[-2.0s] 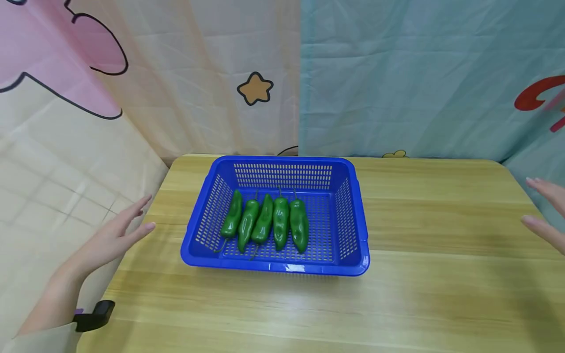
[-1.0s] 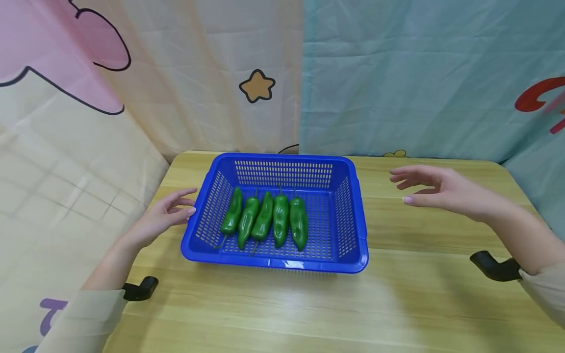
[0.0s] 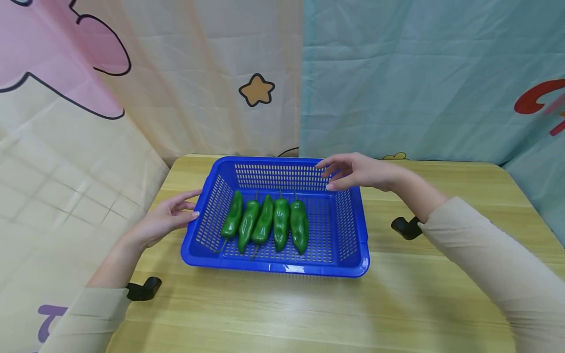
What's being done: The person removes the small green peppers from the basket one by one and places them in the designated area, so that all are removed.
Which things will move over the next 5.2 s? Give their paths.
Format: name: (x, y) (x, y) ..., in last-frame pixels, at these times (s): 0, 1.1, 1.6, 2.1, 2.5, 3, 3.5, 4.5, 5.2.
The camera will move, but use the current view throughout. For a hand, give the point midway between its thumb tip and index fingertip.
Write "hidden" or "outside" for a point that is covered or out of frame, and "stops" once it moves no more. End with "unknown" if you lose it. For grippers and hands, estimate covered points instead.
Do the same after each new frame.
right hand: (322, 177) (287, 172) (283, 183) (288, 192) (291, 201) (292, 209) (291, 213) (289, 211) (287, 205)

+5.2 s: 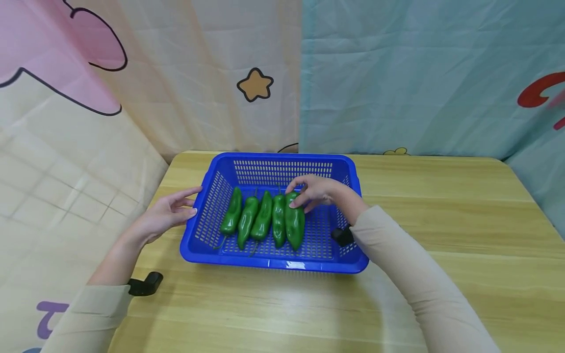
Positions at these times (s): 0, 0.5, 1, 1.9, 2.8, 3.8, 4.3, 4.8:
small green pepper: (295, 221) (295, 217) (302, 210) (322, 193) (356, 188) (386, 196) (383, 207) (381, 212)
right hand: (287, 202) (286, 198) (294, 189) (317, 170) (353, 166) (387, 176) (383, 189) (382, 196)

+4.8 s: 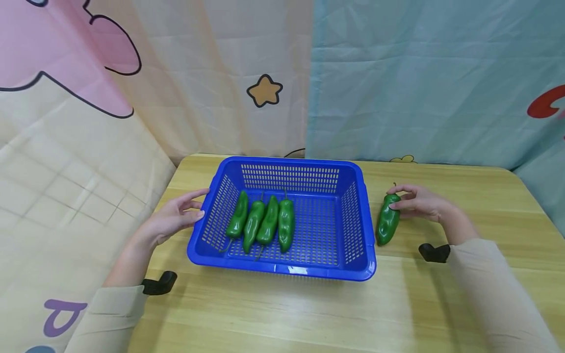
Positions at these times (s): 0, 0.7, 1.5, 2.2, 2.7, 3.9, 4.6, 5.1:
small green pepper: (388, 219) (385, 215) (383, 208) stops
right hand: (389, 203) (384, 196) (380, 188) (389, 184) (399, 176) (362, 176) (328, 175) (309, 180)

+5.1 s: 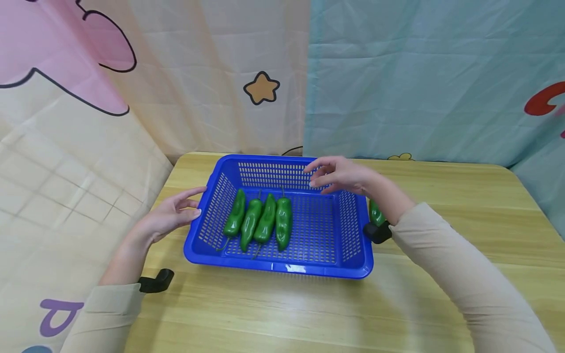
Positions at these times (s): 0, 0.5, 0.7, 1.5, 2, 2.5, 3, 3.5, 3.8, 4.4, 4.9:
right hand: (307, 178) (294, 183) (290, 189) (281, 203) (280, 208) (275, 210) (273, 211) (273, 211) (273, 211) (273, 208) (274, 203)

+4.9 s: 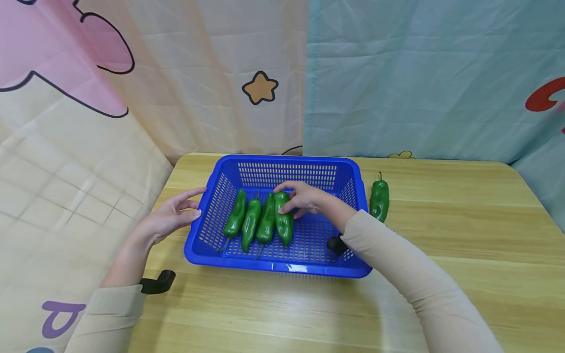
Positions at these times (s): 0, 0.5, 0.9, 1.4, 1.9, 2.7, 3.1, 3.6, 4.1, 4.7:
small green pepper: (284, 218) (285, 212) (289, 206) (295, 200) (311, 194) (356, 186) (381, 189) (399, 196) (410, 203) (414, 203)
right hand: (274, 203) (276, 197) (279, 189) (285, 182) (302, 175) (349, 164) (375, 168) (395, 176) (408, 183) (411, 185)

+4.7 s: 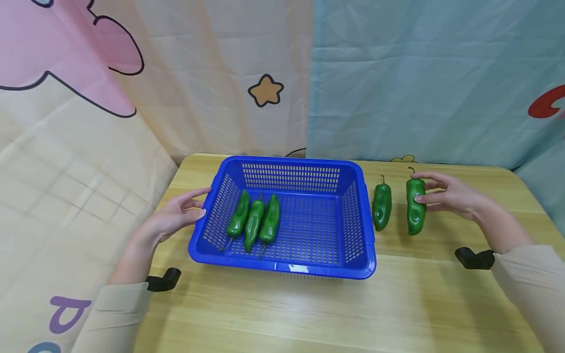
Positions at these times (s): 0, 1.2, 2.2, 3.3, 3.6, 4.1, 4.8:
small green pepper: (416, 206) (405, 210) (399, 207) stops
right hand: (413, 188) (400, 194) (400, 190) (404, 183) (400, 183) (388, 179) (370, 170)

